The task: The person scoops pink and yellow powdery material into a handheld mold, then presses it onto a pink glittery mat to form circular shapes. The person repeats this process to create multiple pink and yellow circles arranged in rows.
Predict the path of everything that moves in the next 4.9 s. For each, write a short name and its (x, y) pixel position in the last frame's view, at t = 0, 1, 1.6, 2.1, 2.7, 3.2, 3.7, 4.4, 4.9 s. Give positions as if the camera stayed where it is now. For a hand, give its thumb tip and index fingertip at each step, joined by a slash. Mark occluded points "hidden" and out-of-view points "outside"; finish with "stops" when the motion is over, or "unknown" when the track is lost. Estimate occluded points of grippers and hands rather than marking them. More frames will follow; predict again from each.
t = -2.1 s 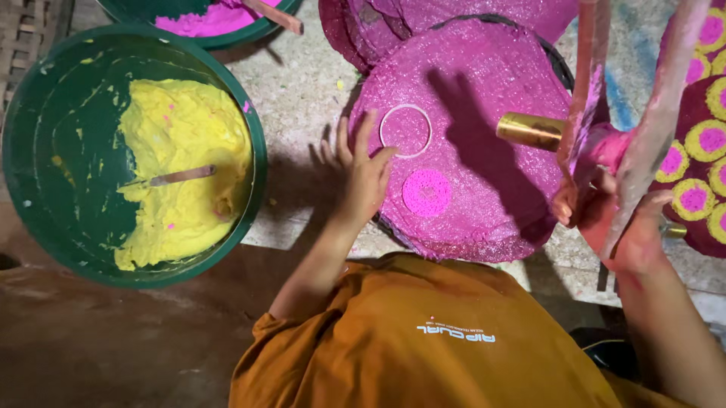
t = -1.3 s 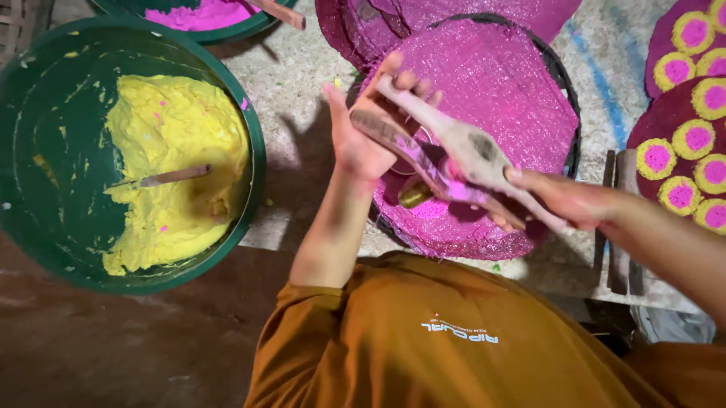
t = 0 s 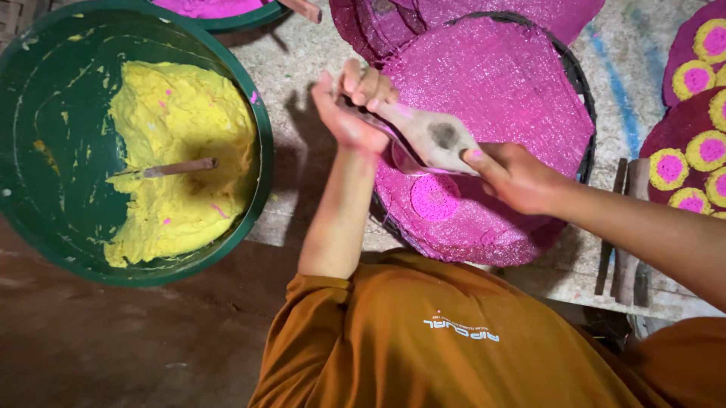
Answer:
wooden dough press with brass nozzle: (433, 142) (597, 151) (415, 395) (131, 251) outside (37, 66) (5, 80) outside (16, 93)
white ring mold: hidden (431, 106) (391, 126) stops
wooden spatula coated in pink dough: (299, 7) (299, 7) (299, 7) (299, 7) (253, 16) (250, 42) (258, 87) (126, 81) (151, 95)
left hand: (326, 75)/(350, 96) (439, 148)/(447, 60) (400, 362)/(411, 355) (147, 306)/(165, 285) (22, 71)/(22, 66) (66, 116)/(79, 99) (37, 96)/outside (48, 126)/(5, 91) (73, 125)/(56, 96)
right hand: (470, 154)/(472, 174) (621, 197)/(572, 205) outside/(485, 386) (276, 221)/(283, 209) (220, 28)/(214, 17) (189, 65)/(152, 21) (215, 122)/(184, 99) (102, 147)/outside (120, 143)/(117, 155)

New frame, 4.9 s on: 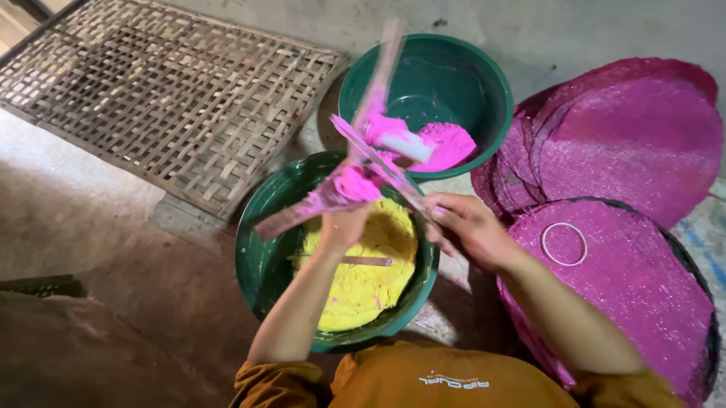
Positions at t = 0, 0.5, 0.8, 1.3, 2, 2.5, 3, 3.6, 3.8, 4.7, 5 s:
wooden dough press with brass nozzle: (352, 176) (337, 169) (335, 165) (346, 169) (333, 194) (250, 167) (503, 237) (601, 369) (629, 362) outside outside
white ring mold: (564, 244) (564, 244) (564, 244) (564, 244) (564, 244) (564, 244) (564, 244) (564, 244) (564, 244) (564, 244) (573, 274)
wooden spatula coated in pink dough: (406, 190) (407, 190) (404, 221) (419, 207) (484, 187) (464, 139) (430, 136) stops
pink mesh mat on round black tray: (610, 297) (610, 297) (610, 297) (610, 297) (610, 297) (610, 297) (610, 297) (610, 297) (610, 297) (679, 285) (682, 270)
left hand: (372, 200)/(370, 181) (362, 178)/(350, 154) (356, 174)/(324, 137) (358, 174)/(323, 136) (357, 199)/(352, 167) (284, 182)/(279, 169) (468, 289)/(481, 267) (595, 394)/(595, 391) (618, 376)/(621, 355) (563, 290)/(570, 261) (575, 307)/(589, 294)
right hand: (432, 216)/(421, 223) (434, 222)/(419, 198) (431, 237)/(414, 209) (441, 223)/(424, 206) (457, 194)/(438, 180) (468, 148)/(454, 130) (590, 190)/(543, 134) outside/(679, 372) (711, 403)/(685, 334) outside outside

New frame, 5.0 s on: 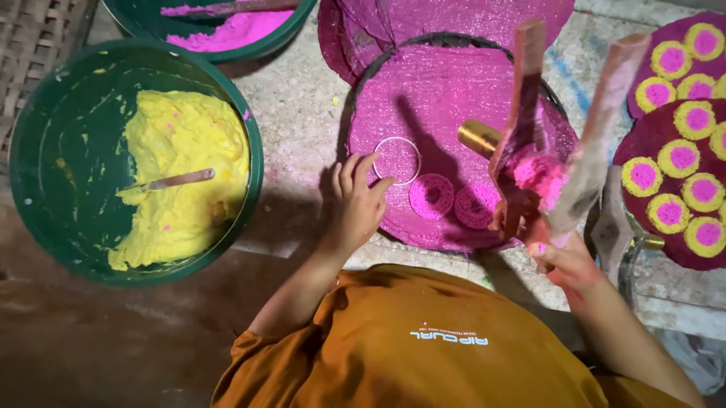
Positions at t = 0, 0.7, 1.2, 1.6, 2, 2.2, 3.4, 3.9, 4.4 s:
wooden dough press with brass nozzle: (539, 176) (451, 162) (409, 152) (428, 141) (405, 150) (439, 151) (567, 159) (540, 144) (417, 145)
white ring mold: (396, 161) (388, 164) (379, 169) (379, 169) (379, 169) (379, 169) (379, 169) (384, 140) (373, 153)
pink mesh mat on round black tray: (456, 145) (456, 145) (456, 145) (456, 145) (456, 145) (456, 145) (453, 158) stops
left hand: (382, 199)/(393, 183) (350, 112)/(360, 81) (308, 97)/(323, 91) (337, 83)/(349, 82) (310, 87)/(326, 88) (351, 100)/(367, 97) (361, 118)/(338, 89) (391, 170)/(390, 168) (303, 69)/(337, 78)
right hand: (542, 248)/(511, 196) (525, 174)/(505, 209) (463, 165)/(451, 203) (472, 161)/(474, 184) (449, 170)/(452, 200) (493, 165)/(497, 200) (625, 208)/(567, 212) (599, 190)/(527, 178) (460, 151)/(463, 198)

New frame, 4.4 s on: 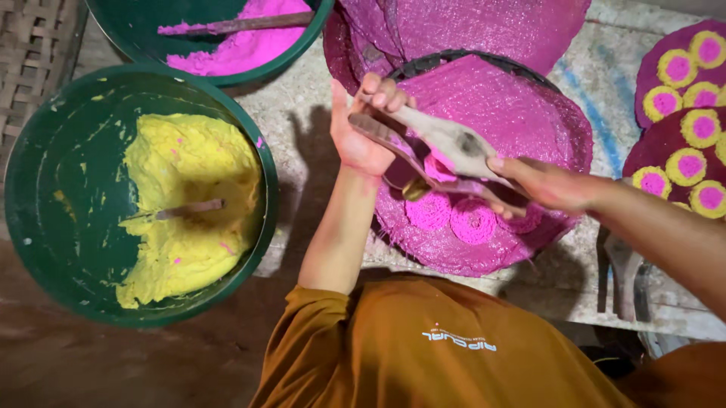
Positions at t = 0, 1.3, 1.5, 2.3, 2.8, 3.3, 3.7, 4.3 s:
wooden dough press with brass nozzle: (448, 156) (438, 138) (429, 126) (503, 112) (578, 141) outside outside (190, 208)
white ring mold: (399, 172) (399, 172) (399, 172) (407, 165) (426, 111) (394, 114) stops
left hand: (329, 81)/(367, 90) (340, 75)/(361, 97) (330, 63)/(362, 80) (405, 192)/(405, 123) (452, 165)/(449, 52) (384, 399)/(443, 360) outside/(236, 387) (176, 256)/(194, 246)
right hand: (491, 161)/(490, 207) (476, 152)/(479, 160) (468, 140)/(463, 136) (540, 156)/(501, 148) (584, 201)/(547, 196) outside/(475, 356) outside (130, 262)/(73, 273)

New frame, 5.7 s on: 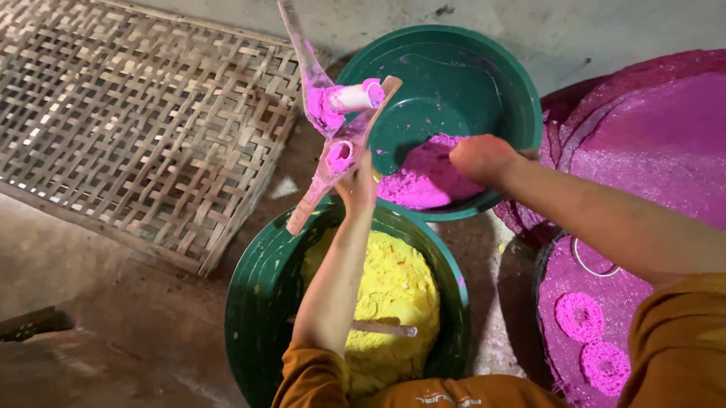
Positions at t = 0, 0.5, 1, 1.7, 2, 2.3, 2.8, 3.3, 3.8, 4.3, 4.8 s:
wooden dough press with brass nozzle: (337, 136) (324, 140) (398, 273) (407, 307) (375, 306) (402, 298) (369, 261) (367, 226) (386, 243) outside outside
wooden spatula coated in pink dough: (499, 156) (460, 176) (533, 196) (519, 278) (524, 252) (522, 275) (422, 239) (422, 229) (494, 165) (535, 142) (535, 142)
left hand: (363, 149)/(354, 144) (351, 152)/(330, 136) (440, 278)/(423, 227) (443, 331)/(426, 282) (401, 316)/(385, 274) (432, 313)/(410, 268) (395, 264)/(368, 238) (391, 236)/(359, 201) (390, 270)/(393, 253) outside outside
right hand: (466, 164)/(468, 167) (467, 187)/(458, 179) (531, 265)/(511, 239) (473, 360)/(463, 346) (573, 372)/(561, 348) (481, 361)/(474, 347) (461, 325)/(446, 286) (454, 293)/(438, 259) (493, 216)/(491, 157) outside outside

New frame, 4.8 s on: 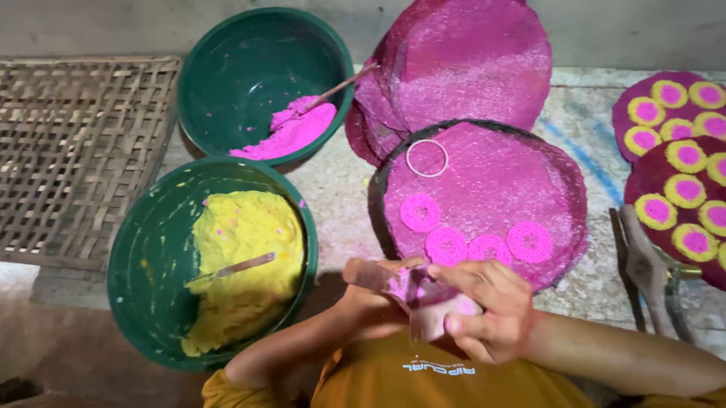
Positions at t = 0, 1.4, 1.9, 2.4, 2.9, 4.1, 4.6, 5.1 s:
wooden dough press with brass nozzle: (420, 297) (559, 193) (473, 207) (453, 160) (442, 169) (441, 157) (483, 135) (516, 137)
white ring mold: (427, 158) (425, 196) (421, 184) (421, 184) (421, 184) (421, 184) (419, 185) (426, 150)
pink mesh mat on round black tray: (479, 210) (481, 191) (477, 171) stops
left hand: (429, 319)/(438, 286) (423, 218)/(425, 213) (386, 152)/(423, 128) (367, 138)/(371, 128) (357, 148)/(367, 145) (372, 129)/(409, 133) (417, 217)/(406, 161) (427, 181)/(415, 124)
right hand: (449, 322)/(446, 313) (557, 263)/(543, 237) (530, 214)/(506, 255) (499, 154)/(492, 195) (477, 167)/(488, 205) (484, 163)/(475, 179) (523, 160)/(495, 169) (561, 171)/(522, 184)

